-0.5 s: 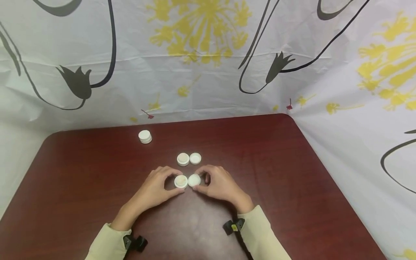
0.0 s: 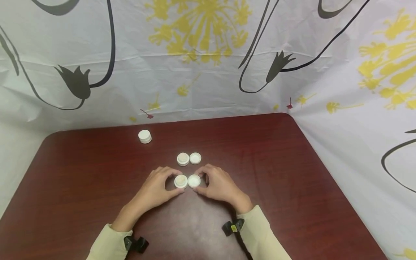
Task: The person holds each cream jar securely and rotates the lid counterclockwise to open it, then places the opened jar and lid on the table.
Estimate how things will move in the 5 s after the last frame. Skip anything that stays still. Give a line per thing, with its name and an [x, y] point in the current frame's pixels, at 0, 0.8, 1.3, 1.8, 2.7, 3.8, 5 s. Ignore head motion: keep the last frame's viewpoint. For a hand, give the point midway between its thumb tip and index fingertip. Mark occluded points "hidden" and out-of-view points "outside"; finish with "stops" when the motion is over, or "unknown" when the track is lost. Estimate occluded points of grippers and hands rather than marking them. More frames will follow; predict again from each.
left hand: [187, 183] [187, 183] [173, 164] [166, 157] [150, 143] [147, 139] [151, 137]
right hand: [198, 183] [199, 181] [193, 167] [182, 158] [169, 146] [156, 140] [157, 136]

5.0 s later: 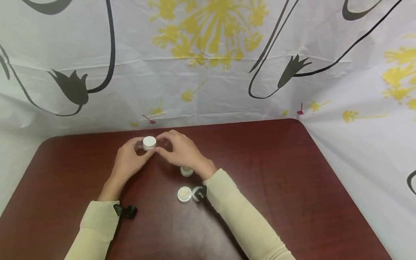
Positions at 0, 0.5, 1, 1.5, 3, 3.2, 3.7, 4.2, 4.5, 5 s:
small white cream jar: [150, 147] [156, 148] [165, 149] [172, 150] [181, 158] stops
round white jar lid: [150, 142] [157, 141] [167, 144] [175, 145] [185, 153] stops
left hand: [153, 144] [160, 145] [169, 147] [177, 148] [186, 156] stops
right hand: [160, 144] [164, 143] [172, 142] [181, 143] [187, 153] [186, 154] [186, 156] [187, 157] [188, 157] [186, 154]

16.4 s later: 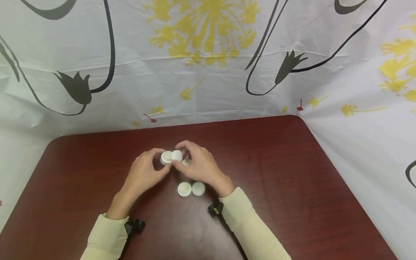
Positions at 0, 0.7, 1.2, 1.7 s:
small white cream jar: [167, 157] [151, 171] [150, 177] [148, 178]
round white jar lid: [177, 156] [165, 172] [160, 172] [163, 178]
left hand: [171, 159] [156, 171] [154, 177] [153, 179]
right hand: [178, 155] [168, 172] [163, 172] [167, 180]

